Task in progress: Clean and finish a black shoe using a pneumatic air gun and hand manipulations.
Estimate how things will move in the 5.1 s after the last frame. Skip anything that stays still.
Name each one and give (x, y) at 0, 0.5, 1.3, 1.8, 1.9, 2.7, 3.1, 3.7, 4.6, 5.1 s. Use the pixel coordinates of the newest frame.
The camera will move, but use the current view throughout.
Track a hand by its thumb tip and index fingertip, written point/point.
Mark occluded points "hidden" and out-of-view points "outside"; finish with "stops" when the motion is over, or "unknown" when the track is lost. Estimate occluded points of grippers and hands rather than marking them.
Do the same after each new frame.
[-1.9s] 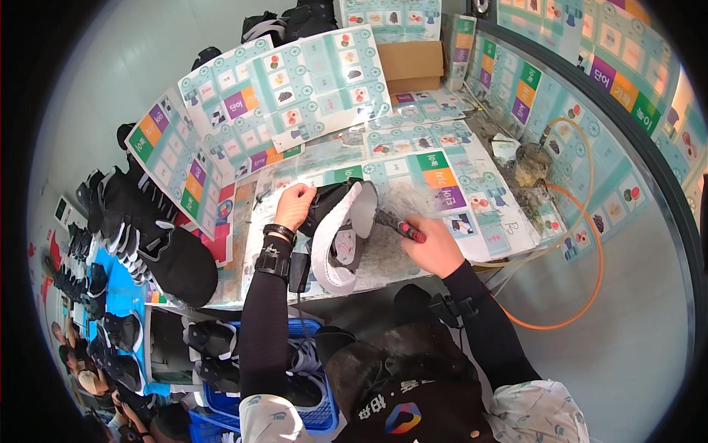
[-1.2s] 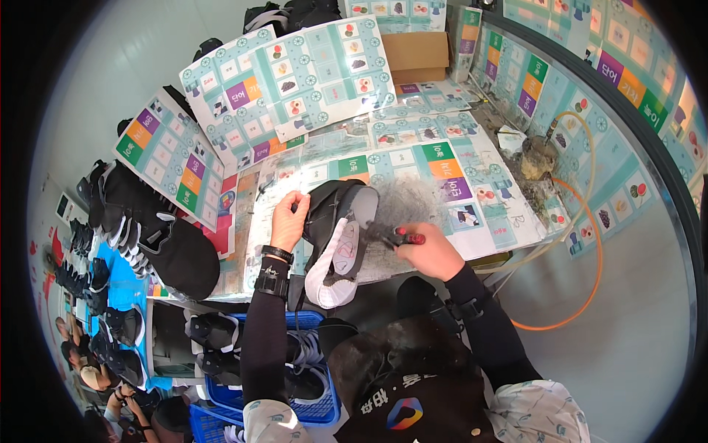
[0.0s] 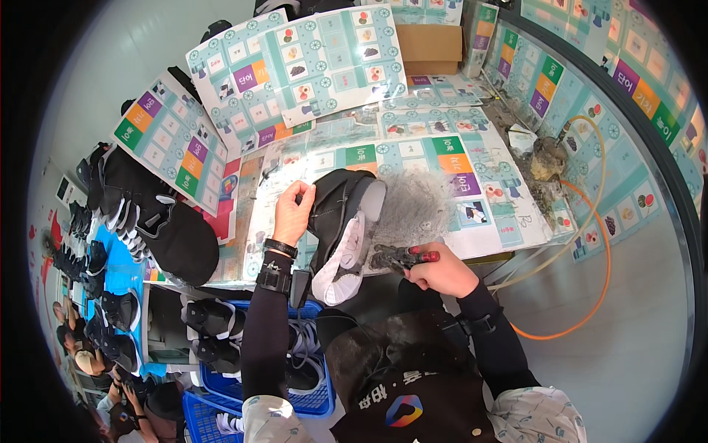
black shoe upper with grey and white lining: (343, 230) (342, 231) (345, 224) (342, 207) (342, 205) (339, 176) (342, 174) (338, 175) (336, 177) (337, 166)
black and red pneumatic spray gun: (405, 257) (402, 261) (410, 236) (468, 227) (469, 226) (432, 234) (424, 230) (416, 230) (416, 234) (421, 222)
left hand: (313, 184)/(310, 195) (313, 185)/(310, 196) (317, 174)/(312, 184) (342, 203)/(328, 192) (331, 174)/(320, 172) (387, 163)/(380, 160) (389, 165)/(384, 162) (390, 167)/(380, 162) (385, 165)/(379, 161) (372, 182)/(373, 160)
right hand: (410, 271)/(412, 272) (409, 270)/(410, 267) (417, 249)/(419, 237) (466, 245)/(462, 225) (467, 246)/(464, 225) (434, 249)/(434, 236) (423, 241)/(426, 231) (419, 242)/(421, 232) (422, 245)/(424, 235) (428, 234)/(426, 223)

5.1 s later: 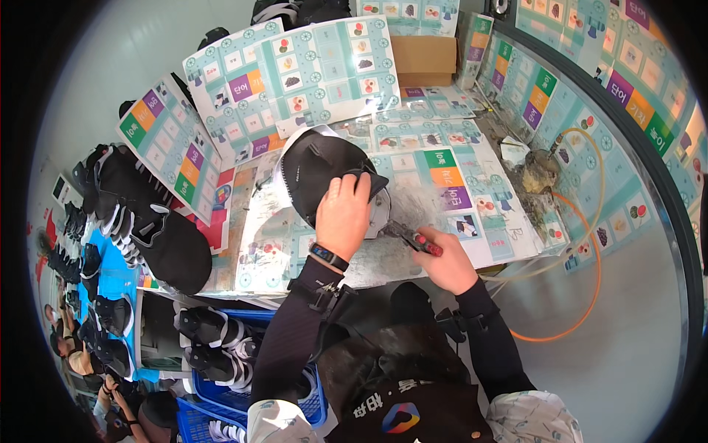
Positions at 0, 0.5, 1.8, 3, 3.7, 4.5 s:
black shoe upper with grey and white lining: (330, 179) (321, 192) (323, 231) (323, 243) (344, 261) (353, 215)
black and red pneumatic spray gun: (412, 237) (407, 237) (402, 261) (452, 223) (468, 230) (451, 214)
left hand: (364, 197)/(365, 174) (357, 217)/(350, 193) (335, 271)/(331, 254) (261, 263)/(264, 258) (274, 281)/(275, 271) (320, 191)/(323, 197)
right hand: (419, 248)/(417, 237) (416, 248)/(416, 240) (409, 275)/(406, 267) (434, 236)/(449, 203) (399, 231)/(398, 224) (459, 226)/(466, 219)

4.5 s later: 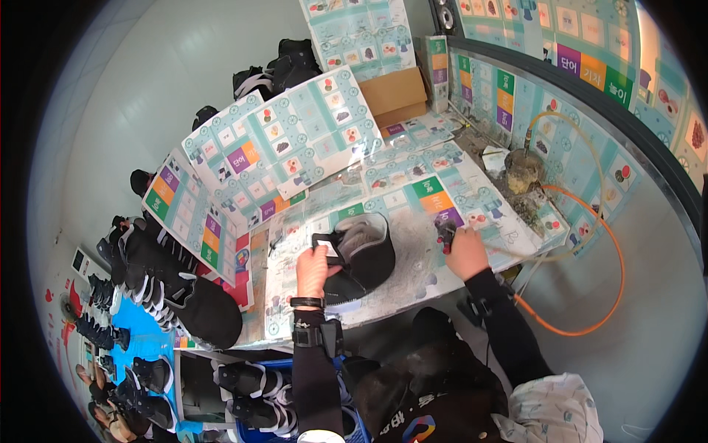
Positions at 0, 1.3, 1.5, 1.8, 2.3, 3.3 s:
black shoe upper with grey and white lining: (356, 257) (340, 248) (350, 251) (351, 252) (349, 249) (352, 242)
black and red pneumatic spray gun: (448, 235) (458, 283) (436, 306) (431, 312) (446, 292) (444, 291)
left hand: (323, 241)/(327, 246) (309, 224)/(308, 228) (326, 223)/(320, 220) (330, 225)/(324, 219) (323, 222)/(321, 215) (331, 220)/(339, 210)
right hand: (456, 244)/(461, 236) (453, 301)/(453, 285) (439, 318)/(441, 306) (434, 325)/(436, 316) (447, 307)/(447, 291) (442, 311)/(438, 297)

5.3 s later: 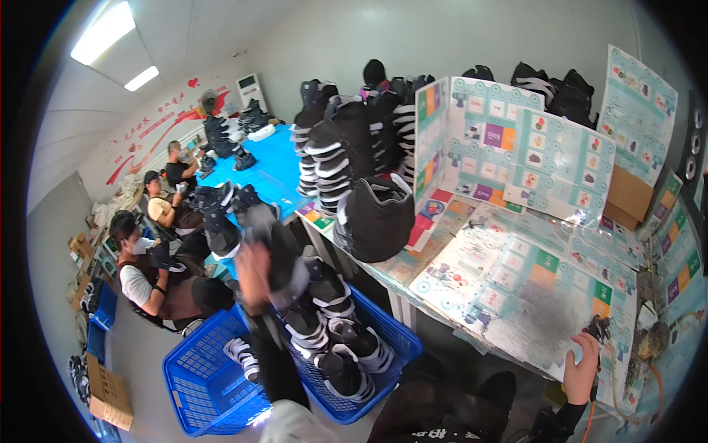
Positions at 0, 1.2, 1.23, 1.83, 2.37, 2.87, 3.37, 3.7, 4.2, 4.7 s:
black shoe upper with grey and white lining: (274, 253) (513, 309) (515, 315) (538, 338) (533, 342) (524, 351) (535, 354) (545, 355) (561, 298) (542, 294)
left hand: (259, 245)/(261, 237) (505, 272)/(506, 262) (515, 281)/(516, 272) (512, 332)/(522, 319) (516, 315)/(512, 314) (526, 302)/(525, 310) (538, 304)/(531, 311) (541, 292)/(547, 295) (523, 282)/(530, 280) (530, 262)/(533, 262)
right hand: (575, 356)/(580, 342) (543, 338)/(561, 295) (545, 340)/(557, 296) (558, 351)/(565, 342) (561, 343)/(566, 343) (567, 324)/(564, 329) (560, 339)/(572, 311) (583, 337)/(590, 314) (558, 341)/(556, 345) (567, 343)/(573, 343)

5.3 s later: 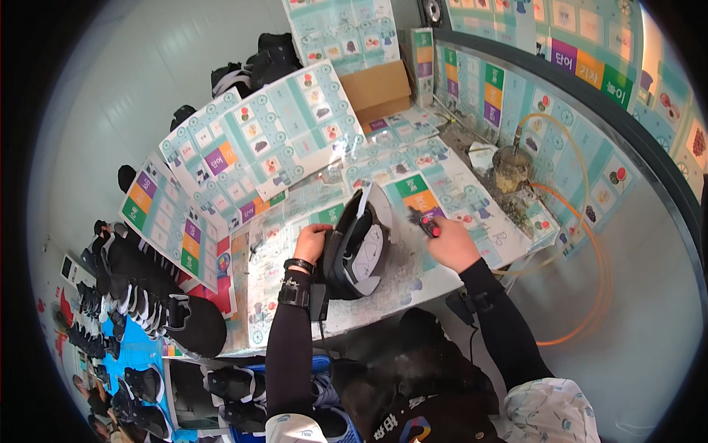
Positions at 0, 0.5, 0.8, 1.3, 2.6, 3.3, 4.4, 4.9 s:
black and red pneumatic spray gun: (426, 223) (416, 275) (414, 270) (413, 263) (418, 263) (398, 276) (401, 295) (396, 278)
black shoe upper with grey and white lining: (357, 244) (358, 246) (357, 247) (354, 249) (359, 238) (348, 254) (337, 288) (341, 274)
left hand: (325, 229)/(332, 225) (327, 228)/(334, 225) (326, 230)/(333, 225) (324, 235)/(330, 228) (329, 218)/(323, 222) (316, 236)/(310, 224) (311, 238)/(307, 253) (309, 227)/(308, 238)
right hand: (426, 240)/(430, 232) (426, 279)/(425, 271) (423, 277)/(419, 269) (420, 276)/(416, 266) (427, 276)/(424, 265) (410, 284)/(408, 273) (416, 305)/(409, 297) (405, 287)/(400, 277)

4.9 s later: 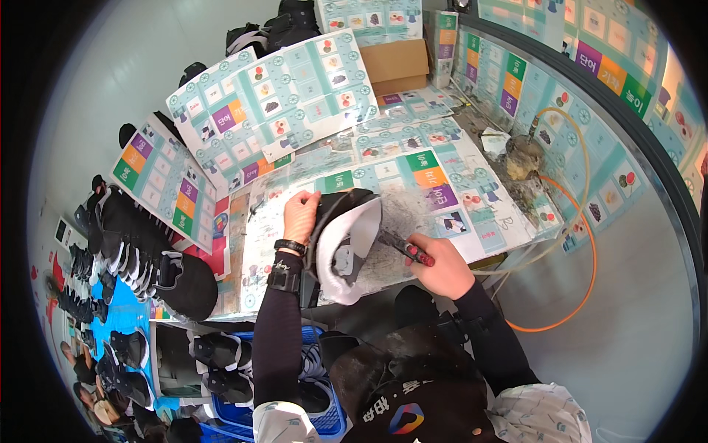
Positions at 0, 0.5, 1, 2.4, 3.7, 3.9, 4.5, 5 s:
black and red pneumatic spray gun: (405, 247) (389, 249) (396, 258) (394, 251) (458, 238) (460, 244) (451, 246) (403, 264)
black shoe upper with grey and white lining: (345, 241) (344, 251) (344, 250) (339, 246) (324, 233) (331, 250) (321, 219) (339, 214)
left hand: (318, 190)/(315, 201) (316, 202)/(307, 213) (317, 200)/(308, 217) (310, 207)/(308, 217) (344, 227)/(338, 219) (328, 235)/(327, 220) (357, 197)/(347, 193) (390, 193)/(376, 189)
right hand: (412, 259)/(408, 248) (400, 257)/(397, 246) (405, 266)/(401, 255) (397, 262)/(397, 254) (454, 259)/(447, 241) (459, 262)/(450, 243) (452, 266)/(447, 247) (416, 273)/(414, 262)

